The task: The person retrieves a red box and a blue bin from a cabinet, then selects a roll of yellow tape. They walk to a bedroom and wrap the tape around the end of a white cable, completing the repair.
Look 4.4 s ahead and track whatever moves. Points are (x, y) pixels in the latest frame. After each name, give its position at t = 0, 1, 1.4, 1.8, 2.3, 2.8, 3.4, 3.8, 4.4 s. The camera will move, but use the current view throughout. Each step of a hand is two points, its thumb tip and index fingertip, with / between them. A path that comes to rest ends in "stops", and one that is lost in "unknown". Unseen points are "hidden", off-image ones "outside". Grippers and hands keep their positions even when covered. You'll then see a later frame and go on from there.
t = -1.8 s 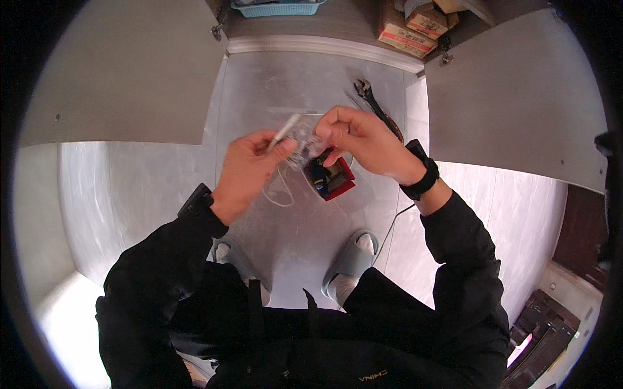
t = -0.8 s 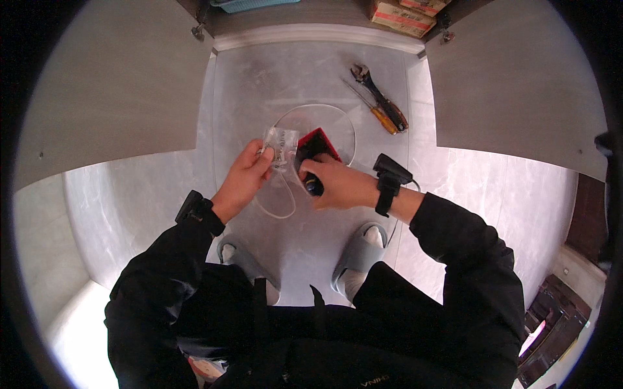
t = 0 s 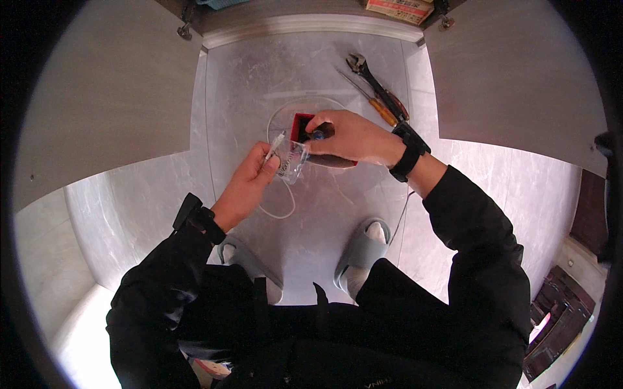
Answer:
thin white cable: (287, 190) (267, 133) (267, 130) (266, 128) (275, 104) (270, 128) (263, 136) (277, 168) (280, 185)
small clear plastic bag: (290, 161) (309, 182) (307, 182) (304, 171) (306, 138) (307, 130) (307, 130) (307, 130) hidden
red box: (321, 143) (317, 117) (323, 121) (324, 127) stops
blue and yellow pliers: (319, 133) (357, 125) (339, 141) (330, 140) (328, 141) (328, 141) (328, 141) (328, 141) hidden
adjustable wrench and orange screwdriver: (378, 93) (378, 93) (378, 93) (378, 93) (378, 93) (370, 89) (404, 80) (367, 135) (343, 135)
left hand: (277, 157)/(278, 162) (292, 176)/(294, 167) (292, 178)/(296, 168) (283, 168)/(285, 159) (296, 139)/(294, 124) (261, 121)/(254, 115) (253, 138)/(252, 126) (266, 150)/(269, 137) (273, 159)/(276, 145)
right hand: (314, 149)/(311, 133) (388, 88)/(384, 89) (367, 119)/(366, 119) (362, 136)/(358, 130) (387, 105)/(389, 99) (378, 117)/(388, 97) (415, 112)/(418, 96) (399, 150)/(396, 137) (340, 102)/(328, 79)

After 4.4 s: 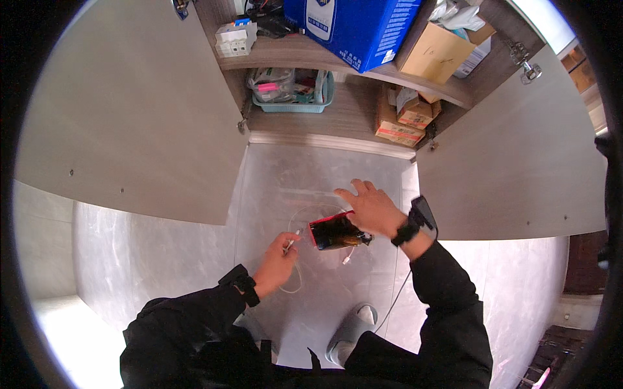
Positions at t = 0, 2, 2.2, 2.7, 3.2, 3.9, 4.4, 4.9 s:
thin white cable: (297, 267) (300, 219) (302, 220) (294, 230) (289, 274) (283, 298) (278, 297) (266, 260)
blue cardboard bin: (352, 27) (338, 6) (341, 8) (373, 90) (313, 224) (306, 260) (310, 264) (309, 264)
whitish plastic bag of parts: hidden hidden outside outside outside (309, 268) (317, 266) (329, 276)
left hand: (296, 247)/(298, 238) (299, 268)/(303, 259) (291, 265)/(295, 256) (252, 208)/(261, 203) (281, 240)/(264, 225) (288, 271)/(261, 236) stops
right hand: (349, 212)/(342, 194) (356, 1)/outside (357, 6)/(374, 1) (413, 192)/(431, 192) (349, 278)/(353, 277) (323, 289)/(324, 262) (335, 277)/(329, 253) (339, 257)/(333, 245)

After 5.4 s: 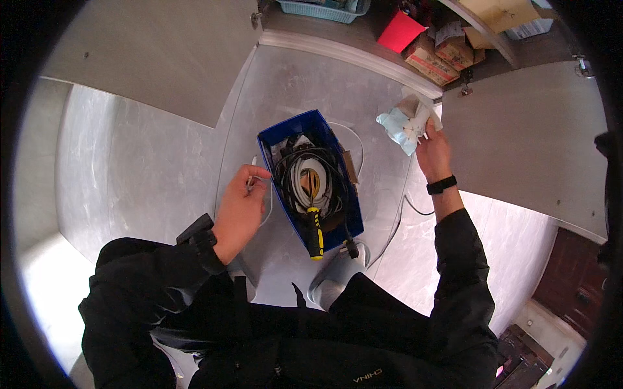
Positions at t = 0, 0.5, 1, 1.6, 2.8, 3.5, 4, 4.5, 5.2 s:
thin white cable: (270, 206) (272, 209) (272, 208) (264, 185) (348, 132) hidden hidden (353, 128) (353, 128)
black and yellow screwdriver: (314, 229) (314, 229) (314, 229) (314, 229) (314, 229) (347, 187) (343, 190) (302, 167) (262, 229)
whitish plastic bag of parts: (409, 123) (392, 148) (365, 155) stops
bundle of coiled black and grey cords with tape and brush: (310, 182) (310, 182) (306, 186) (308, 188) (322, 188) (302, 184) (301, 174) (294, 182) (298, 187)
left hand: (263, 183)/(267, 178) (258, 186)/(264, 182) (274, 186)/(261, 179) (277, 187)/(265, 180) (276, 188)/(263, 179) (278, 175)/(267, 176) (283, 178)/(266, 186) (279, 165)/(269, 175) (290, 180)/(282, 201)
right hand: (430, 120)/(421, 112) (395, 138)/(397, 125) (305, 165)/(292, 161) (330, 197)/(307, 180) (341, 201)/(321, 197) (299, 149)/(278, 141) (315, 158)/(315, 134) (298, 189)/(310, 170) (285, 241)/(276, 203)

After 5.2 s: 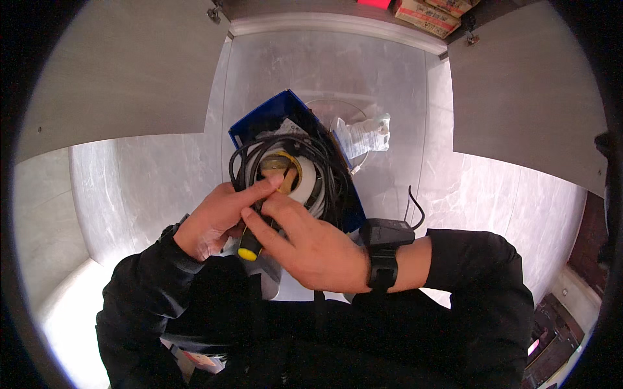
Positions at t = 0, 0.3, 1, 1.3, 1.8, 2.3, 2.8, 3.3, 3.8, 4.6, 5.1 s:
black and yellow screwdriver: (255, 231) (253, 247) (193, 268) (222, 269) (433, 196) (458, 5) outside hidden hidden outside outside
bundle of coiled black and grey cords with tape and brush: (287, 180) (284, 193) (227, 212) (254, 200) (263, 196) (270, 202) (248, 196) (192, 180) (171, 179) (171, 185) (177, 185)
crumpled black plastic bag: hidden (294, 165) (294, 165) (294, 165) (294, 165) (294, 165) (294, 165) (294, 165) (301, 156) (351, 162) (381, 156)
left hand: (271, 175)/(274, 197) (270, 203)/(273, 213) (208, 245)/(214, 217) (240, 245)/(248, 213) (245, 205)/(257, 207) (248, 211)/(259, 213) (223, 205)/(237, 204) (161, 193)/(181, 187) (137, 191)/(160, 179) (140, 198)/(159, 198) (142, 198)/(164, 198)
right hand: (275, 244)/(253, 206) (282, 262)/(258, 236) (346, 153)/(332, 150) (292, 283)/(268, 267) (418, 193)/(419, 150) (483, 29)/(467, 17) outside (342, 111)/(334, 102) (291, 172)/(279, 156) (358, 167)/(343, 147) (395, 132)/(375, 111)

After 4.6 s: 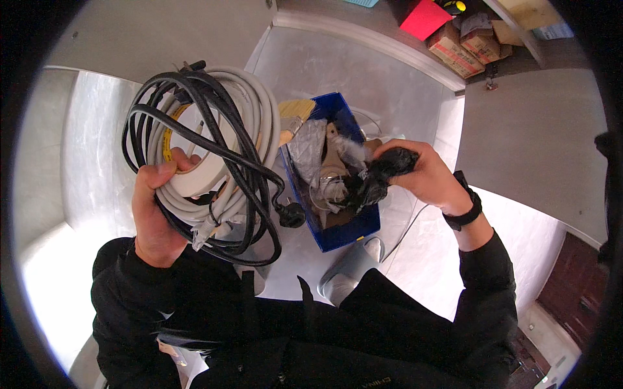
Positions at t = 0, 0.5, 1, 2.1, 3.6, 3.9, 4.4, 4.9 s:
bundle of coiled black and grey cords with tape and brush: (202, 158) (212, 159) (210, 158) (227, 171) (244, 162) (210, 133) (201, 126) (217, 125)
crumpled black plastic bag: (382, 173) (405, 173) (412, 164) (468, 60) (440, 75) (424, 143) (306, 148) (312, 166)
printed white plastic packet: (308, 149) (308, 149) (308, 149) (308, 149) (308, 149) (308, 149) (302, 130) (311, 147)
left hand: (162, 164)/(184, 169) (167, 165)/(191, 169) (167, 163)/(191, 169) (190, 177)/(210, 182) (201, 164)/(222, 169) (168, 138)/(191, 138) (159, 133)/(186, 134) (177, 123)/(200, 132)
right hand: (384, 179)/(374, 159) (419, 155)/(404, 133) (433, 143)/(416, 126) (479, 64)/(476, 60) (452, 76)/(441, 64) (421, 156)/(408, 130) (302, 152)/(318, 129) (305, 172)/(309, 156)

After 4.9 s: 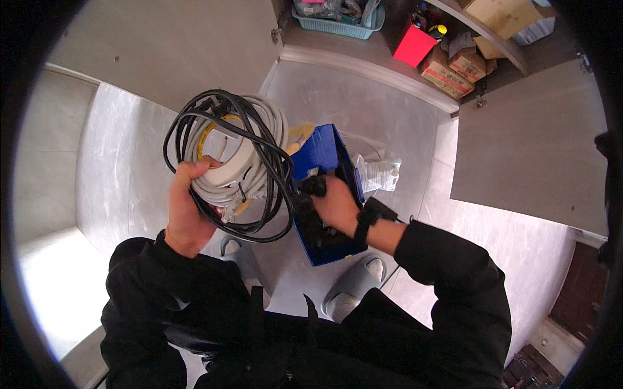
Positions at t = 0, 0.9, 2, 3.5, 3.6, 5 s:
bundle of coiled black and grey cords with tape and brush: (230, 160) (226, 161) (217, 165) (213, 174) stops
crumpled black plastic bag: (312, 193) (318, 191) hidden (344, 232) stops
printed white plastic packet: (313, 175) (310, 178) (317, 228) (325, 231) stops
left hand: (197, 158)/(217, 166) (191, 163)/(211, 165) (184, 166)/(204, 168) (183, 177)/(202, 181) (183, 177)/(203, 182) (178, 172)/(196, 178)
right hand: (308, 198)/(312, 183) (322, 197)/(334, 166) (332, 257)/(324, 244) (306, 184)/(305, 178) (306, 187)/(305, 180) (326, 214)/(327, 212)

